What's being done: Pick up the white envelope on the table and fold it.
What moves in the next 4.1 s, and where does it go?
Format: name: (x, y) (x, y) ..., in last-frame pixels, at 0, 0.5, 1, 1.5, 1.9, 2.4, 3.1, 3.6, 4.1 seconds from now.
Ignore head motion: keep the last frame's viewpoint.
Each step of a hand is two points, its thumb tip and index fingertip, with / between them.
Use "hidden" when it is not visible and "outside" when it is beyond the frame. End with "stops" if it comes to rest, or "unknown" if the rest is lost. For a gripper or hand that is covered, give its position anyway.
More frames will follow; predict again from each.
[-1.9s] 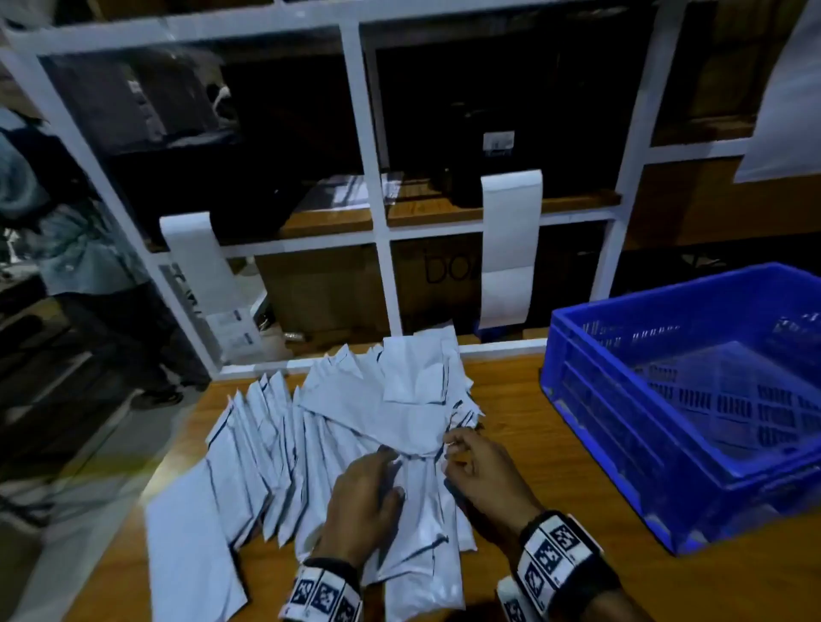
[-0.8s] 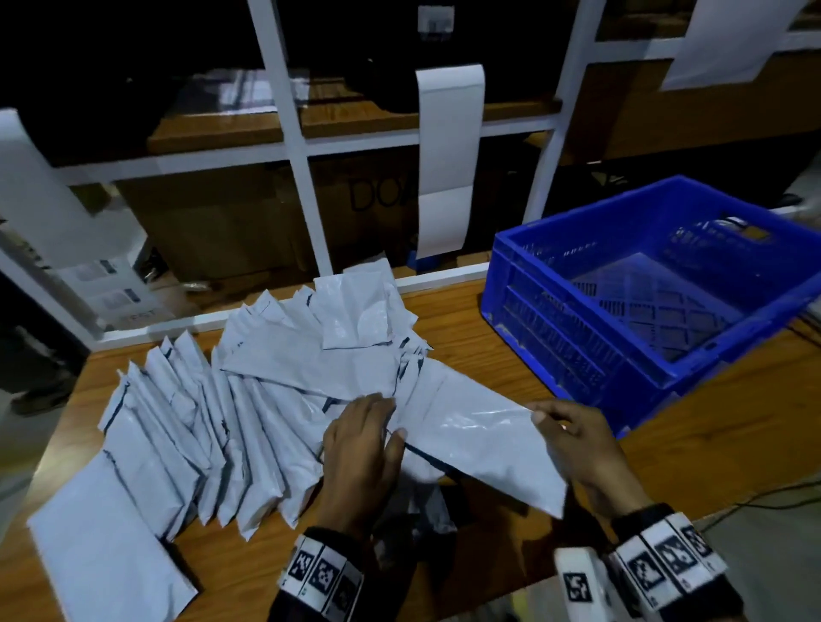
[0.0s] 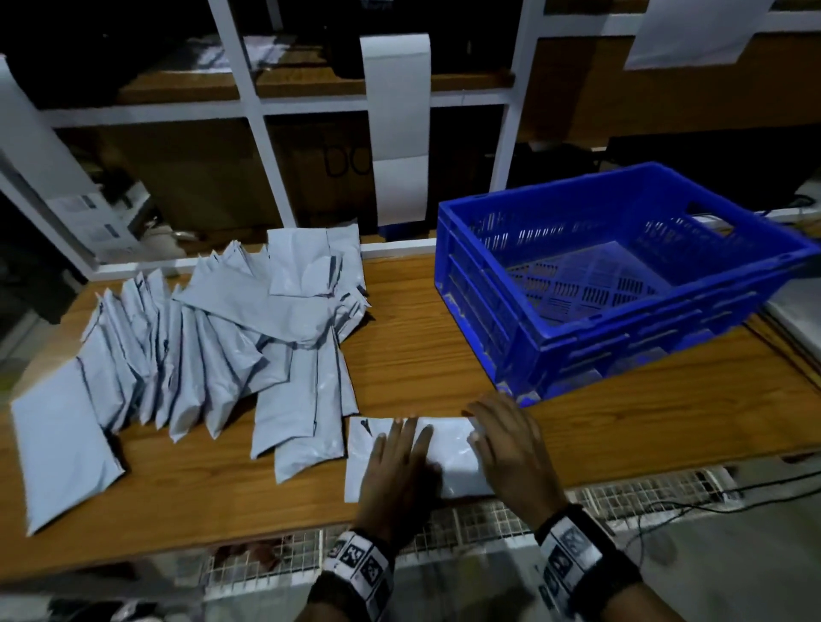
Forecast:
left hand: (434, 473)/(427, 434) (432, 464)/(427, 427) (429, 444)/(426, 416) (408, 449)/(402, 414) (411, 453)/(408, 410) (433, 482)/(406, 486) (415, 462)/(410, 431) (411, 446)/(408, 412) (405, 447)/(404, 410)
right hand: (478, 430)/(470, 408) (472, 452)/(473, 415) (457, 428)/(450, 408) (452, 451)/(459, 411) (448, 446)/(456, 422) (497, 488)/(467, 472) (446, 447)/(442, 417) (466, 442)/(470, 411) (450, 454)/(459, 415)

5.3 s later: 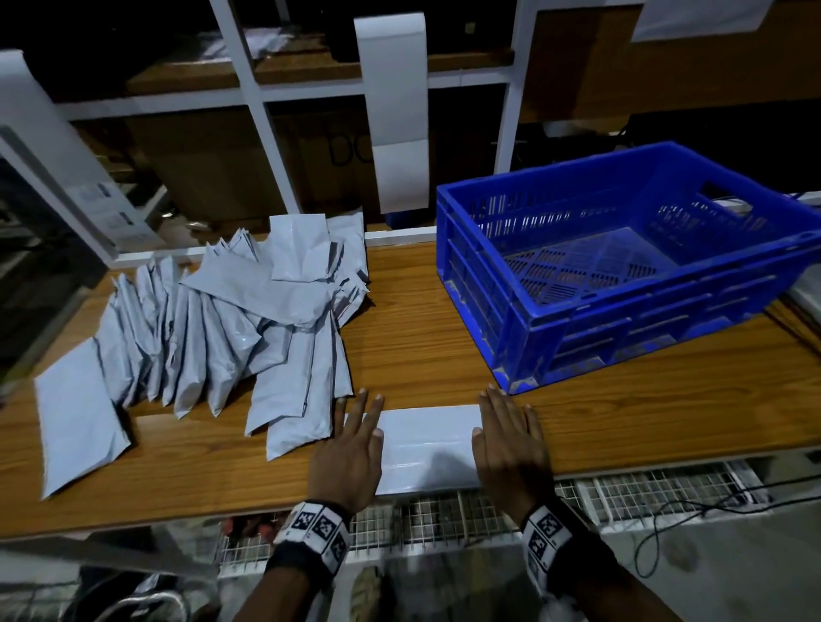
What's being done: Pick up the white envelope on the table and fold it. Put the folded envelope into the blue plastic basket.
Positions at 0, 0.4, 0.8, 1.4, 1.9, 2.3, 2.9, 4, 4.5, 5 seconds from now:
white envelope: (427, 449) (424, 460) (466, 457) (589, 268) (585, 197) (545, 184) (491, 241) hidden hidden hidden
left hand: (379, 431)/(379, 399) (374, 437)/(379, 429) (411, 395)/(425, 366) (467, 244)/(445, 241) (488, 243)/(472, 221) (460, 193)/(450, 232) (455, 202)/(453, 226) (455, 201)/(454, 227) (466, 206)/(461, 212) (353, 351)/(332, 336)
right hand: (481, 429)/(485, 399) (462, 427)/(448, 393) (468, 418)/(486, 428) (631, 228)/(628, 230) (620, 155)/(636, 117) (571, 159)/(572, 164) (501, 229)/(511, 230) (490, 258)/(470, 256) (529, 189)/(512, 168) (469, 305)/(457, 270)

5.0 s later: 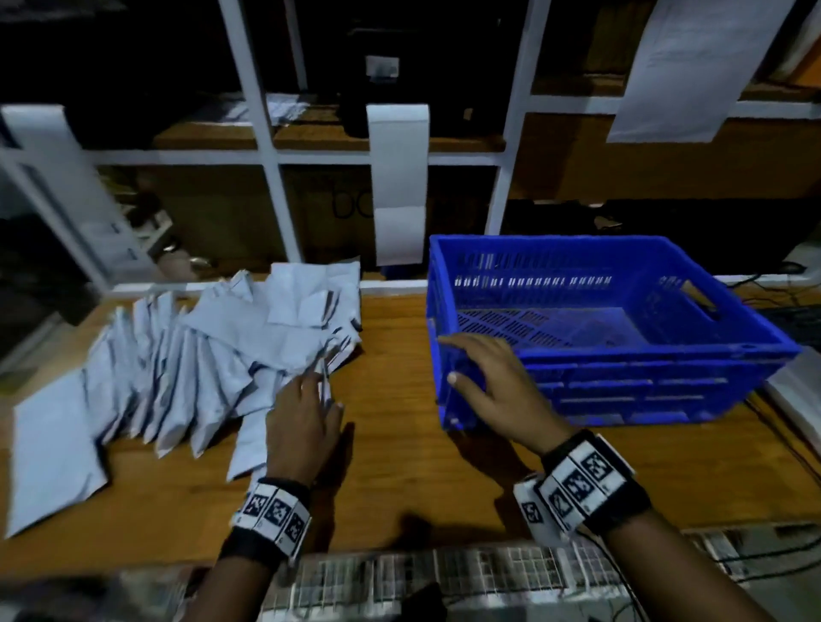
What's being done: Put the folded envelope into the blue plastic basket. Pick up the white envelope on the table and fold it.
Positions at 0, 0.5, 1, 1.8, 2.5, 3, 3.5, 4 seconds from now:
white envelope: (257, 436) (266, 424) (275, 415) (335, 443) (390, 502) (395, 499) (408, 496) (402, 497)
left hand: (339, 405)/(320, 388) (272, 462)/(266, 459) (246, 452)/(260, 442) (270, 417)/(284, 424) (335, 497)/(328, 463) (400, 504)/(395, 468) (371, 499)/(366, 456) (394, 493)/(389, 454)
right hand: (453, 373)/(443, 339) (388, 483)/(375, 439) (335, 463)/(331, 412) (373, 448)/(382, 423) (437, 506)/(424, 470) (443, 489)/(427, 468) (449, 490)/(455, 453) (412, 505)/(409, 462)

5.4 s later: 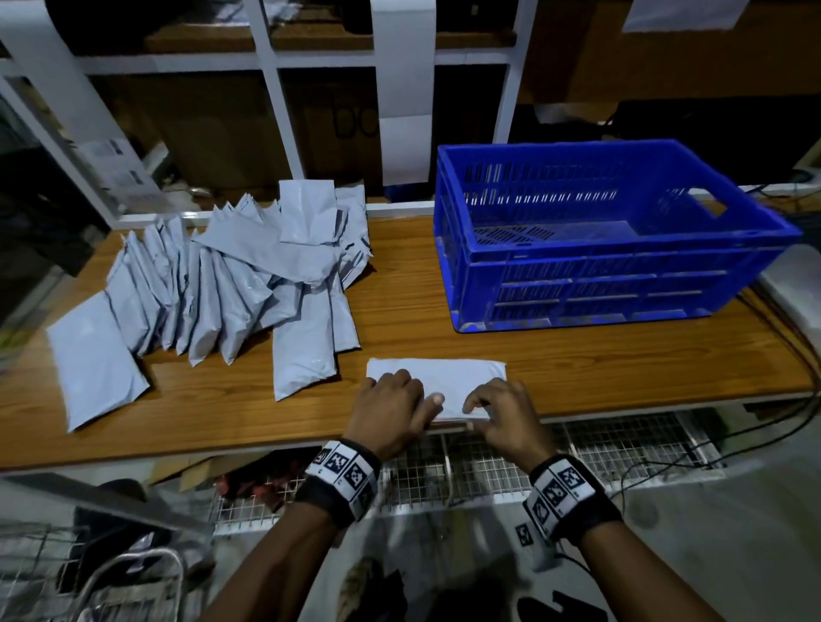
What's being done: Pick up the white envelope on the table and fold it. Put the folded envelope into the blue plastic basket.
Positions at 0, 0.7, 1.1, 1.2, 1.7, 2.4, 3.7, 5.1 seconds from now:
white envelope: (436, 387) (439, 389) (448, 388) (450, 386) (443, 388) (448, 388) (553, 254) (513, 193)
left hand: (439, 399)/(413, 408) (435, 382)/(428, 353) (411, 385)/(405, 352) (408, 386)/(404, 351) (424, 382)/(425, 353) (432, 378)/(430, 335) (500, 245)/(497, 191) (468, 200)/(460, 197)
right hand: (469, 431)/(465, 416) (451, 377)/(447, 358) (491, 372)/(497, 348) (494, 367)/(509, 345) (478, 365)/(481, 349) (479, 377)/(504, 377) (606, 273)/(619, 272) (536, 175)/(540, 171)

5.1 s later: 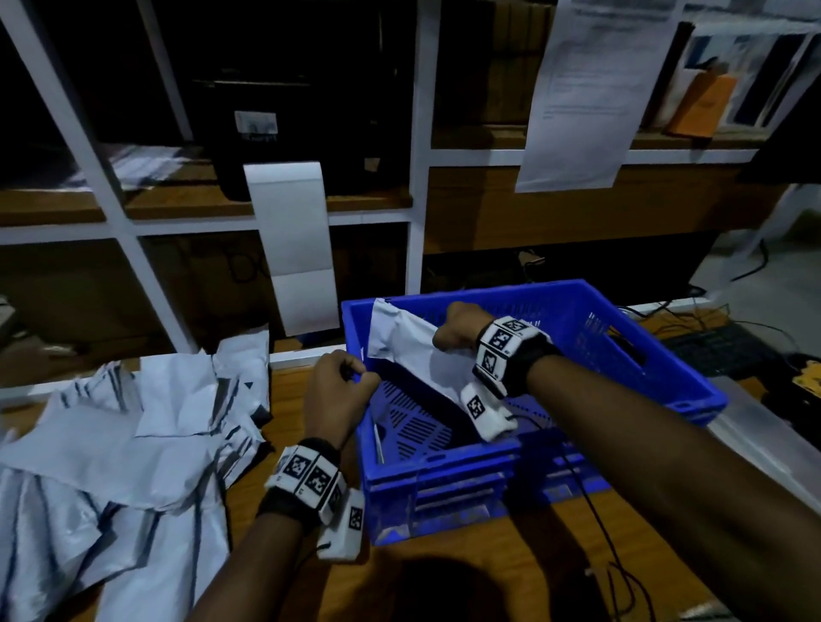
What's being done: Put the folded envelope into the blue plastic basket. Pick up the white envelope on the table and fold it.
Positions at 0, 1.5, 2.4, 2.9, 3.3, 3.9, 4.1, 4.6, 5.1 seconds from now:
white envelope: (426, 359) (382, 426) (375, 420) (375, 420) hidden hidden hidden hidden hidden
white envelope: (154, 564) (154, 564) (154, 564) (154, 564) (157, 573) (251, 567) (270, 589) outside outside
left hand: (373, 376)/(362, 376) (367, 379)/(359, 379) (347, 429)/(338, 414) outside outside outside outside outside outside
right hand: (448, 341)/(452, 336) (393, 403)/(398, 391) (412, 413)/(407, 388) (317, 594)/(302, 573) outside/(247, 588) outside/(291, 536) outside/(301, 561) outside outside

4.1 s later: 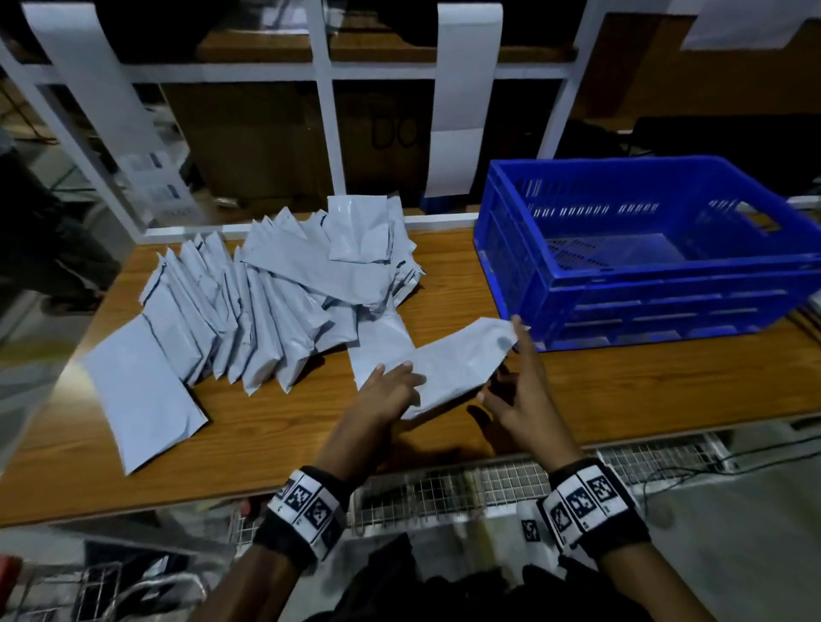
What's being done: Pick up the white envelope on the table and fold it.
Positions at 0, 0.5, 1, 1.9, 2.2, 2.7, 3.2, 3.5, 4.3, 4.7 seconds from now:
white envelope: (452, 365) (452, 393) (454, 407) (447, 412) stops
left hand: (400, 411)/(424, 394) (392, 410)/(409, 395) (418, 420)/(404, 386) (411, 410)/(399, 379) (422, 404)/(406, 375) (437, 425)/(427, 392) (435, 389)/(426, 382) (450, 406)/(443, 384) (437, 399)/(428, 380) (416, 414)/(403, 380)
right hand: (482, 397)/(506, 328) (509, 402)/(503, 391) (458, 426)/(446, 396) (440, 403)/(436, 373) (439, 398)/(436, 372) (460, 405)/(451, 373) (474, 387)/(468, 370) (488, 398)/(479, 369) (477, 397)/(468, 369) (468, 400)/(460, 370)

